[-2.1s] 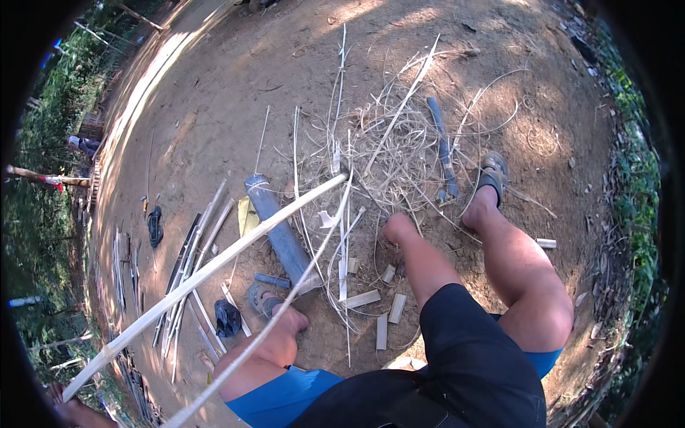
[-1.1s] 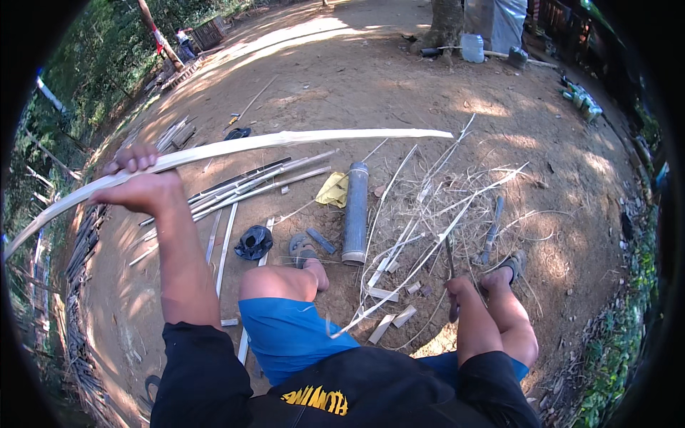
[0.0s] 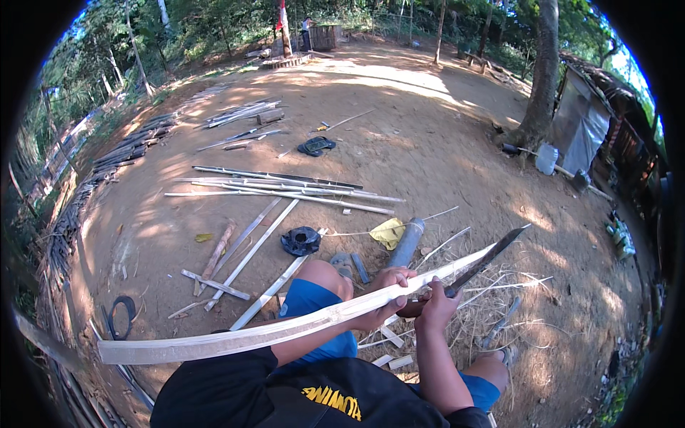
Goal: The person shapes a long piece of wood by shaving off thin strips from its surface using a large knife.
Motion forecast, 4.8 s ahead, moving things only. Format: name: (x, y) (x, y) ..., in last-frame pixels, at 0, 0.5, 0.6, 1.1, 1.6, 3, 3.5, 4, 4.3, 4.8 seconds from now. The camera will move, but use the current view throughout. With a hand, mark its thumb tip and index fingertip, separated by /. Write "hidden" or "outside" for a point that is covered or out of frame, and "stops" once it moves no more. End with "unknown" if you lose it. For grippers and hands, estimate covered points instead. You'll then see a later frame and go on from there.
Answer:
long wide bamboo slat: (337, 314) (342, 321) (340, 320) (336, 268) (385, 276) (378, 299) (382, 298) (381, 303) (387, 301) (394, 293)
large dark-bladed knife: (476, 267) (469, 268) (472, 268) (479, 245) (411, 256) (387, 264) (382, 255) (366, 265) (399, 266) (438, 266)
left hand: (407, 302)/(405, 285) (409, 310)/(404, 285) (403, 321)/(400, 276) (290, 289)/(339, 264) (283, 313)/(337, 288) (228, 339)/(285, 325) (232, 340)/(287, 325) (234, 351)/(286, 336) (235, 352)/(285, 336) (234, 340)/(281, 324)
right hand: (436, 278)/(449, 278) (433, 278)/(443, 279) (437, 276)/(446, 277) (444, 262)/(451, 266) (405, 318)/(416, 311) (397, 333)/(405, 326) (384, 330)/(392, 324) (393, 337)/(400, 328) (410, 331)/(414, 325) (431, 321)/(436, 317)

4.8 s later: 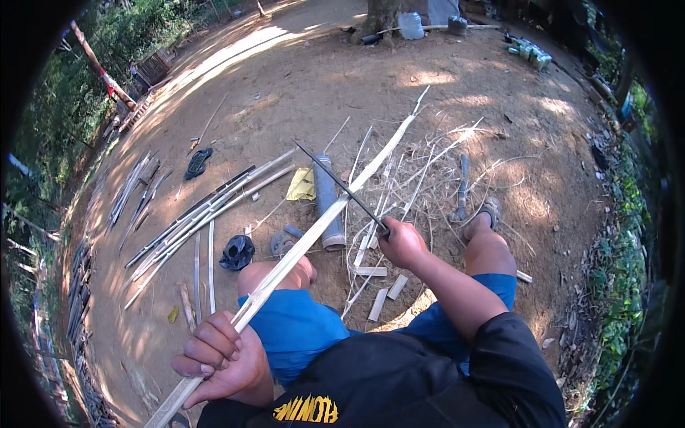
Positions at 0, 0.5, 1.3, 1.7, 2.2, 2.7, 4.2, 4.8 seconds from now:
long wide bamboo slat: (287, 263) (289, 253) (283, 236) (252, 239) (198, 229) (192, 247) (258, 237) (267, 219)
large dark-bladed knife: (345, 188) (364, 179) (395, 155) (371, 144) (341, 140) (273, 192) (368, 175) (383, 170)
left hand: (184, 412)/(208, 371) (171, 402)/(197, 365) (143, 409)/(163, 371) unknown
right hand: (379, 242)/(381, 235) (389, 219)/(390, 216) (383, 194)/(385, 197) (341, 176)/(351, 171) (341, 211)/(348, 191) (316, 267)/(323, 252) (394, 219)/(392, 215) (405, 208)/(403, 204)

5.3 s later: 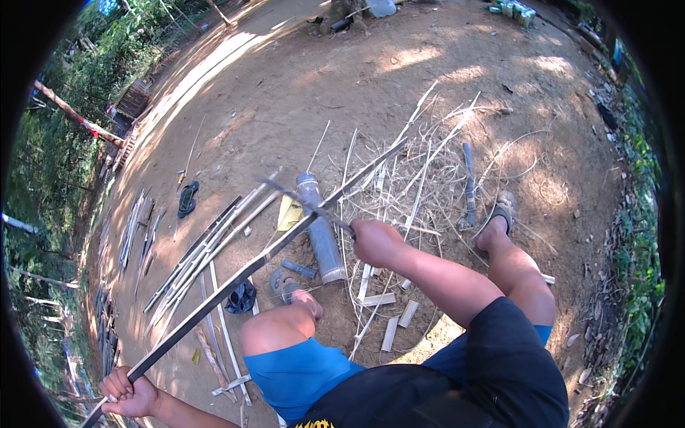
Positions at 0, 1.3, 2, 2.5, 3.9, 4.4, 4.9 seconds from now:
long wide bamboo slat: (257, 262) (278, 233) (221, 268) (233, 345) (267, 281) (279, 285) (243, 321)
large dark-bladed knife: (310, 207) (401, 156) (345, 182) (278, 276) (360, 202) (370, 197) (332, 244)
left hand: (100, 406)/(119, 396) (73, 369)/(88, 363) (76, 393)/(92, 379) outside (185, 389)/(171, 323) (197, 366)/(242, 314) (108, 420)/(133, 392)
right hand: (368, 239)/(363, 235) (422, 191)/(420, 189) (366, 238)/(373, 227) (339, 329)/(339, 315) (384, 259)/(387, 251) (384, 265)/(386, 254) (372, 299)/(373, 290)

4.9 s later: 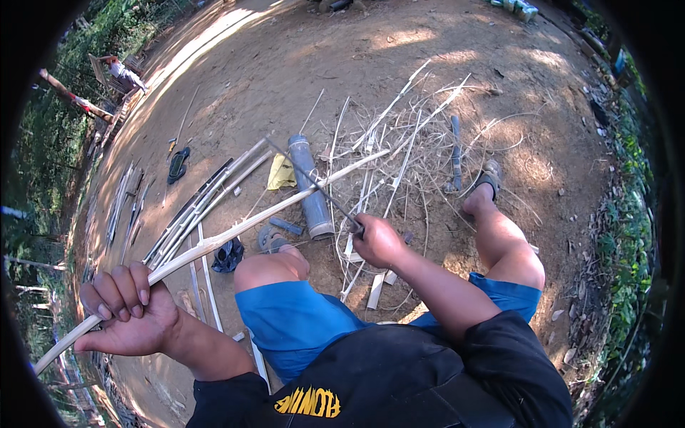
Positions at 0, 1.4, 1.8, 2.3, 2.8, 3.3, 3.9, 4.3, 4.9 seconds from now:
long wide bamboo slat: (230, 233) (265, 210) (267, 211) (269, 205) (270, 205) (265, 205) (261, 204) (254, 204) (254, 212)
large dark-bladed knife: (316, 185) (315, 174) (349, 162) (360, 161) (349, 168) (372, 166) (379, 163) (348, 158) (346, 157)
left hand: (76, 353)/(107, 317) (60, 340)/(87, 309) (60, 337)/(84, 305) (46, 316)/(71, 291) (37, 291)/(60, 275) (35, 276)/(55, 259) (36, 268)/(56, 254) (42, 275)/(63, 255) (57, 303)/(77, 277)
right hand: (355, 240)/(356, 231) (357, 215)/(357, 208) (370, 205)/(369, 201) (372, 199)/(372, 196) (380, 199)/(381, 196) (394, 195)/(394, 191) (405, 196)/(406, 193) (371, 195)/(373, 192) (365, 198)/(365, 194)

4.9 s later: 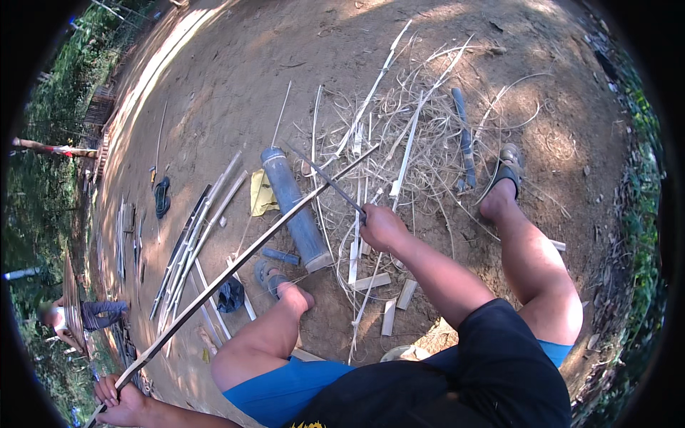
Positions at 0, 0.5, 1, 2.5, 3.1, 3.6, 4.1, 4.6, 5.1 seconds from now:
long wide bamboo slat: (238, 263) (243, 255) (247, 252) (245, 260) (245, 258) (246, 251) stops
large dark-bladed knife: (329, 181) (254, 221) (326, 180) (302, 196) (336, 178) (321, 189) (346, 172) (340, 163) (301, 186)
left hand: (95, 418)/(99, 398) (89, 418)/(94, 401) (82, 419)/(88, 403) (91, 415)/(98, 398) (89, 415)/(95, 397) (83, 406)/(89, 390) (81, 398)/(89, 384) stops
right hand: (361, 231)/(361, 223) (333, 248)/(330, 240) (354, 227)/(354, 220) (352, 241)/(351, 233) (374, 220)/(372, 215) (383, 217)/(381, 211) (386, 212)/(386, 208) (370, 208)/(371, 202) (358, 216)/(354, 214)

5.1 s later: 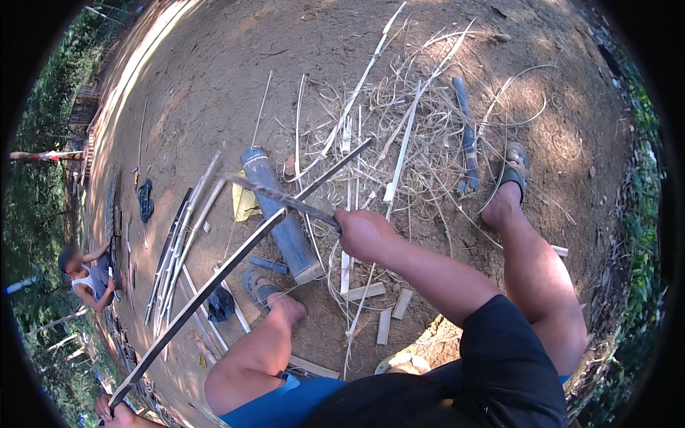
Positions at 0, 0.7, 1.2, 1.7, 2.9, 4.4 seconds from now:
long wide bamboo slat: (236, 258) (238, 259) (237, 254) (233, 263) (239, 262) outside
large dark-bladed knife: (284, 199) (351, 159) (358, 168) (385, 160) (399, 148) (402, 236)
right hand: (350, 232)/(345, 228) (392, 201)/(389, 195) (405, 198)/(404, 191) (405, 202)/(407, 195) (408, 193)/(412, 194) (402, 263)/(402, 265)

